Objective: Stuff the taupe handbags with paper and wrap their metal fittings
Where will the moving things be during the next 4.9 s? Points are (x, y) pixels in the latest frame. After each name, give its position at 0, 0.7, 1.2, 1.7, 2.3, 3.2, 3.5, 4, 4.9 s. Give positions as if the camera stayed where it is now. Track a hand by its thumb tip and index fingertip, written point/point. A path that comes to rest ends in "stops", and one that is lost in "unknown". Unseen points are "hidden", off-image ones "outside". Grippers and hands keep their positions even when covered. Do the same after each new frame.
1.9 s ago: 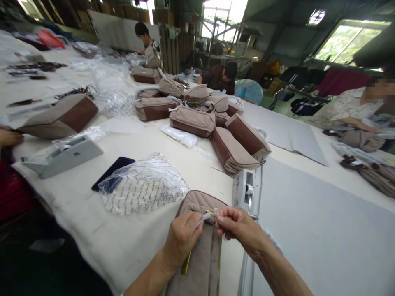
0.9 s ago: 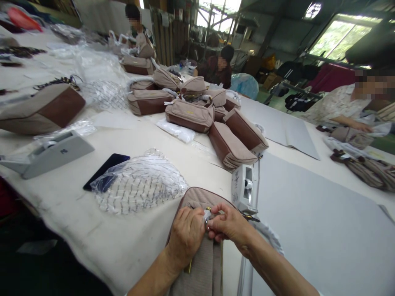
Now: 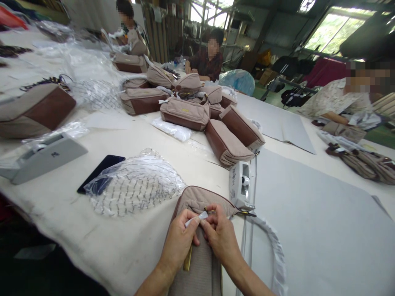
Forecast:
taupe handbag with gold zipper: (199, 245) (199, 244) (197, 242) (197, 243) (199, 244) (200, 238) (202, 235) stops
small white paper wrap: (199, 218) (200, 214) hidden hidden (200, 214) (198, 213) stops
left hand: (199, 215)/(199, 222) (203, 214)/(197, 221) (201, 212)/(195, 220) (203, 212)/(198, 224) (203, 215)/(200, 218) (206, 210)/(203, 210) (205, 209)/(201, 211) (203, 209)/(200, 214) (203, 210)/(198, 213)
right hand: (202, 220)/(205, 211) (203, 221)/(201, 207) (206, 219)/(199, 211) (202, 217)/(197, 214) (212, 209)/(206, 202) (205, 205)/(202, 208) (207, 205)/(206, 209) (255, 194)/(253, 199) (255, 208)/(255, 215)

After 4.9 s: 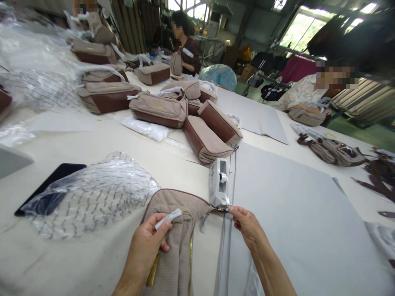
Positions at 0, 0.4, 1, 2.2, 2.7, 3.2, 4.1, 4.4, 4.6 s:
taupe handbag with gold zipper: (171, 245) (172, 244) (162, 246) (163, 248) (162, 256) (162, 255) (160, 254) stops
small white paper wrap: (169, 219) (169, 218) (173, 216) (172, 220) (166, 225) (167, 224) (161, 231) (156, 232) (156, 231)
left hand: (171, 218)/(169, 220) (171, 218)/(169, 219) (166, 224)/(172, 218) (166, 226)/(170, 224) (169, 221)/(166, 228) (170, 222)/(164, 232) (167, 223)/(163, 233) (162, 223)/(159, 235) (161, 223)/(159, 235)
right hand: (229, 207)/(230, 213) (224, 211)/(227, 217) (177, 213)/(184, 222) (174, 229)/(183, 218) (170, 228)/(179, 221) (171, 229)/(179, 222) (174, 229)/(166, 218) (167, 222)/(161, 218) (164, 223)/(164, 221)

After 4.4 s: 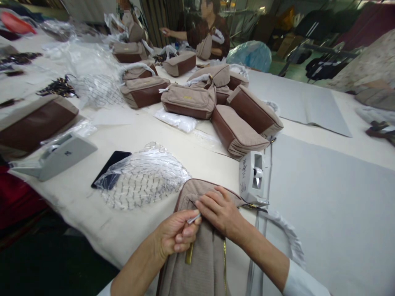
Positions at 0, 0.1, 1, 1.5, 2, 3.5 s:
taupe handbag with gold zipper: (199, 240) (199, 239) (201, 251) (158, 160) (114, 68) (150, 92)
taupe handbag with brown base: (238, 132) (238, 132) (238, 132) (238, 132) (238, 132) (237, 118)
small white paper wrap: (193, 219) (194, 218) (201, 213) (139, 142) (70, 61) hidden
left hand: (198, 211)/(197, 222) (198, 211)/(197, 222) (193, 224)/(188, 225) unknown
right hand: (204, 212)/(198, 207) (201, 212)/(199, 210) (235, 225)/(233, 216) unknown

